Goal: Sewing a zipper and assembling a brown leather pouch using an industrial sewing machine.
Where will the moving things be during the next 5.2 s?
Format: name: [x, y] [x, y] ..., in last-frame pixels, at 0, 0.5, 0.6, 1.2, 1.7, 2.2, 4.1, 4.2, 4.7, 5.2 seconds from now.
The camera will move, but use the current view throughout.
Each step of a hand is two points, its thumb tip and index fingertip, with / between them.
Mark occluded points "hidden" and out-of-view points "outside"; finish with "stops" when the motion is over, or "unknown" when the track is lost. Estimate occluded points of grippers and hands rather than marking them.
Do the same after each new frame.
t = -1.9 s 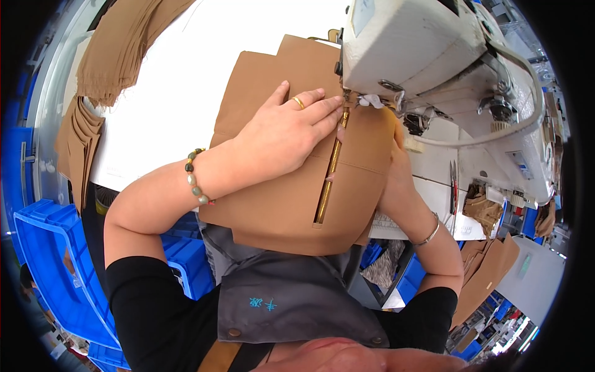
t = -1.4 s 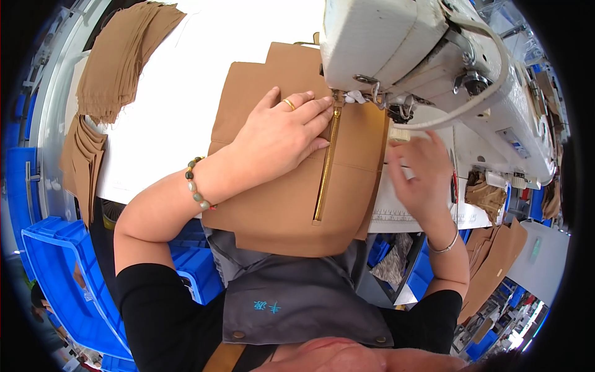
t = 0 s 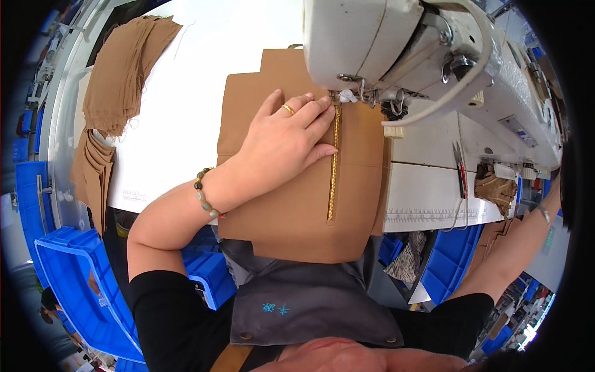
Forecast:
brown leather pouch panel with gold zipper: [304, 160] [306, 160] [305, 159] [305, 156] [305, 158] [304, 158] [306, 150] stops
left hand: [329, 149]/[328, 115] [328, 155]/[330, 109] [328, 156]/[330, 108] [330, 154]/[326, 106] [327, 157]/[329, 115] [323, 161]/[335, 135] [326, 155]/[330, 106] [326, 155]/[329, 106] [309, 231]/[328, 201] [294, 186]/[290, 196]

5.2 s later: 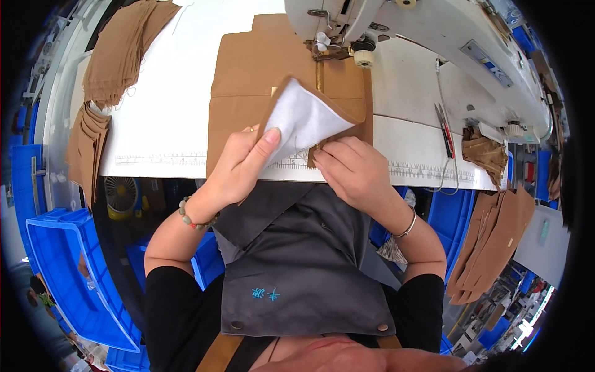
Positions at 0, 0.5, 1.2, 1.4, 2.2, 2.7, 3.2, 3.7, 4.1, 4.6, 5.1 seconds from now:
brown leather pouch panel with gold zipper: [291, 100] [286, 98] [287, 97] [291, 106] [291, 107] [291, 107] [291, 107] [291, 106] [292, 106] [291, 105] [292, 85]
left hand: [279, 132]/[276, 150] [265, 133]/[276, 144] [269, 136]/[274, 153] [294, 186]/[311, 161] [300, 177]/[314, 159] [313, 211]/[311, 163] [309, 165]/[316, 115] [309, 172]/[308, 104] [310, 172]/[310, 102] [309, 170]/[311, 105] [310, 143]/[313, 81]
right hand: [319, 169]/[321, 155] [325, 170]/[322, 157] [325, 178]/[322, 165] [323, 188]/[316, 176] [319, 193]/[313, 175] [355, 174]/[356, 160] [327, 187]/[326, 172] [322, 154]/[313, 99] [322, 160]/[320, 105] [327, 174]/[326, 118] [325, 153]/[325, 99]

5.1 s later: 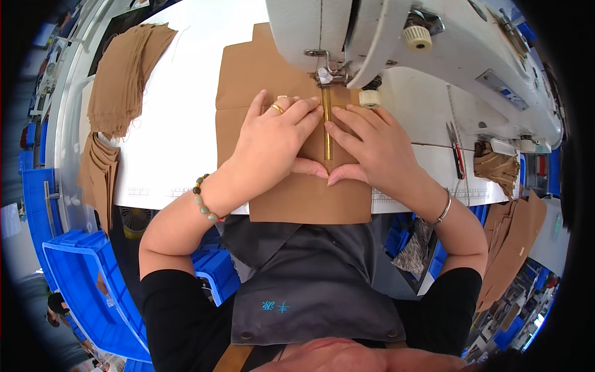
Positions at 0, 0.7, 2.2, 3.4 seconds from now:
brown leather pouch panel with gold zipper: [297, 113] [296, 95] [298, 60] [293, 59]
left hand: [319, 172]/[319, 107] [319, 163]/[316, 117] [321, 139]/[319, 104] [323, 135]/[320, 96]
right hand: [335, 181]/[332, 126] [334, 175]/[333, 134] [337, 147]/[333, 105] [333, 130]/[329, 98]

